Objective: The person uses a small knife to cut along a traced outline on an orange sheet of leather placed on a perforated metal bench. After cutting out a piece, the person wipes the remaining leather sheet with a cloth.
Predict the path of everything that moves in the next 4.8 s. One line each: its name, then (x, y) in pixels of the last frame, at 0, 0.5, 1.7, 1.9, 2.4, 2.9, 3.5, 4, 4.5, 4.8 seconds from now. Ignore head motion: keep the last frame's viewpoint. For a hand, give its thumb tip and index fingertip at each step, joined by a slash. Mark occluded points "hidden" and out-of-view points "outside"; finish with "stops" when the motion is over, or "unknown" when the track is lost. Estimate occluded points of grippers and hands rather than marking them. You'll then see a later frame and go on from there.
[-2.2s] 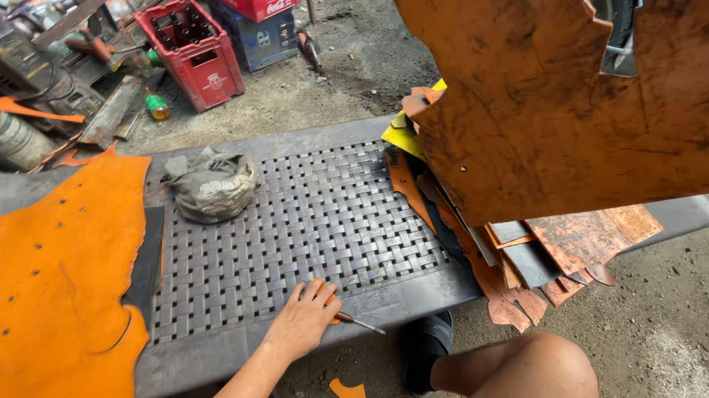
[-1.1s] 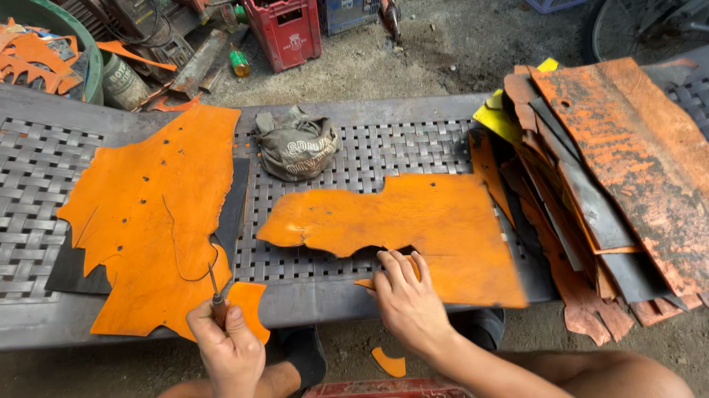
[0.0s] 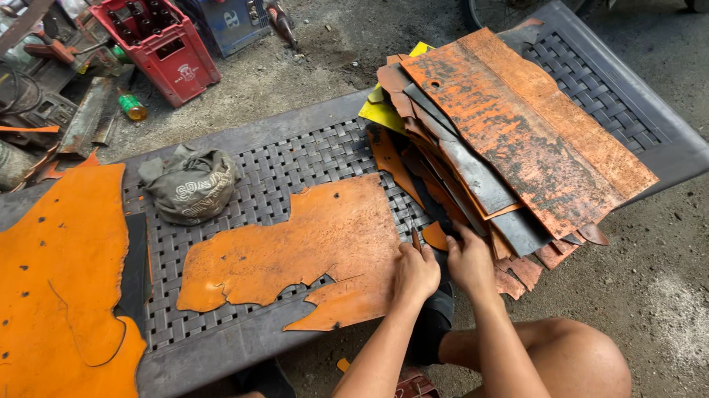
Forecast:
small curved orange leather piece: (435, 235) (445, 247) stops
grey-green printed cloth: (191, 185) (191, 185) (244, 262) (176, 264) (225, 264) (288, 254) (276, 284) (176, 309) (262, 349) (339, 275)
left hand: (427, 246)/(412, 254) (294, 202)/(265, 183) (280, 260)/(277, 241) (211, 251)/(197, 240) (270, 254)/(266, 235) (342, 242)/(335, 233) (328, 264)/(320, 254) (190, 270)/(172, 267) (272, 303)/(258, 292) (386, 270)/(380, 244)
right hand: (449, 240)/(456, 226) (419, 270)/(427, 254) (376, 272)/(385, 251) (375, 273)/(385, 251) (374, 274)/(384, 253) (371, 272)/(380, 251) (371, 277)/(380, 255) (371, 276)/(380, 254) (371, 268)/(378, 250) (388, 269)/(392, 250)

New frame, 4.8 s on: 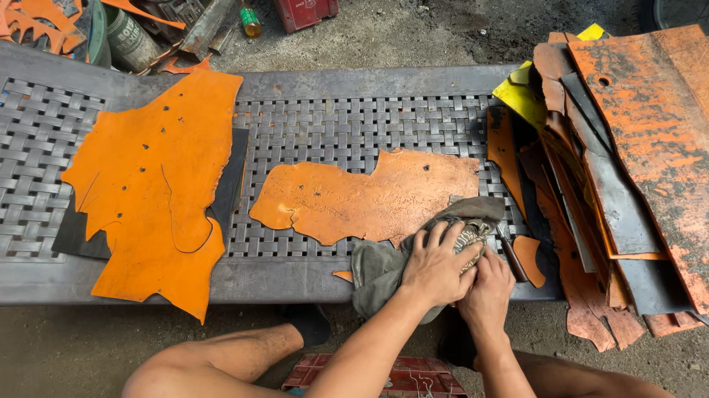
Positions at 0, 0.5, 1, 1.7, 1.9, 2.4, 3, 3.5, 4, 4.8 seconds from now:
grey-green printed cloth: (415, 256) (321, 232) (324, 248) (310, 247) (356, 257) (312, 264) (273, 297) (449, 285) (488, 321) (425, 226)
left hand: (469, 268)/(470, 238) (375, 226)/(369, 218) (380, 248)/(375, 238) (386, 232)/(379, 217) (426, 269)/(418, 249) (383, 259)/(382, 251) (298, 268)/(288, 259) (381, 217)/(374, 195) (377, 222)/(370, 193) (381, 223)/(372, 191)
right hand: (465, 265)/(474, 246) (466, 261)/(469, 246) (465, 261)/(469, 246) (463, 262)/(467, 247) (465, 263)/(468, 248) (463, 264)/(467, 248) (461, 266)/(472, 246) (415, 303)/(452, 259) (469, 308)/(500, 294) (422, 268)/(427, 219)

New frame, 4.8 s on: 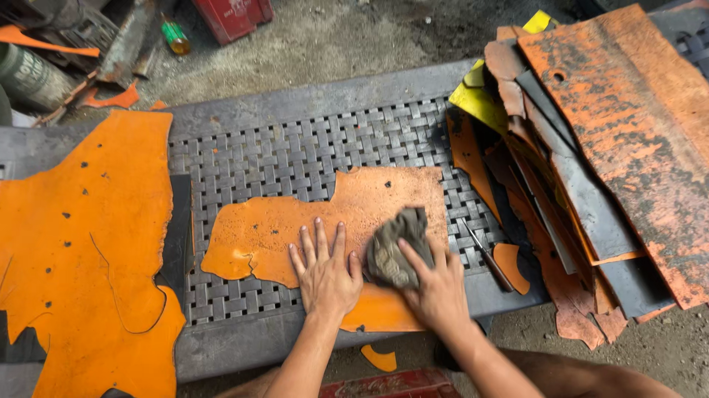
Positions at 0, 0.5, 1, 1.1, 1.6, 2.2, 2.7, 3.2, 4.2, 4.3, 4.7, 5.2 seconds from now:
grey-green printed cloth: (399, 250) (411, 119) (406, 165) (404, 142) (407, 295) (408, 119) (358, 218) (328, 225) (389, 151) (405, 128) (411, 284) (416, 142)
left hand: (353, 255)/(338, 222) (353, 251)/(337, 219) (356, 248)/(335, 218) (356, 250)/(333, 220) (362, 272)/(329, 230) (364, 281)/(329, 234) (367, 286)/(309, 238) (368, 285)/(313, 247) (366, 277)/(308, 238) stops
right hand: (403, 293)/(400, 243) (406, 161)/(417, 112) (400, 192)/(416, 163) (392, 160)/(411, 132) (406, 337)/(405, 276) (401, 149)/(409, 109) (363, 242)/(361, 204) (344, 249)/(333, 205) (388, 174)/(393, 137) (403, 156)/(409, 118) (412, 315)/(418, 261) (416, 152)/(437, 128)

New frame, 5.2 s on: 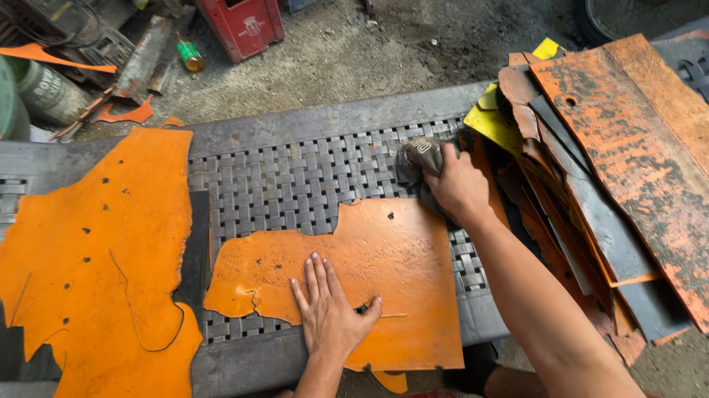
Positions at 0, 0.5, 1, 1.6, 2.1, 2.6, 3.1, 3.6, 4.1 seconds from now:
grey-green printed cloth: (425, 166) (407, 237) (414, 191) (362, 278) (282, 280) (228, 263) (306, 266) (292, 305) (215, 304)
left hand: (376, 300)/(321, 259) (375, 298)/(318, 256) (376, 303)/(310, 261) (392, 292)/(396, 263) (332, 254)/(321, 245) (277, 254)/(261, 242) (342, 275)/(337, 254) (348, 293)/(336, 266) (266, 279)/(240, 260)
right hand: (426, 176)/(447, 153) (408, 259)/(425, 226) (410, 204)/(433, 174) (401, 303)/(410, 276) (401, 302)/(406, 271) stops

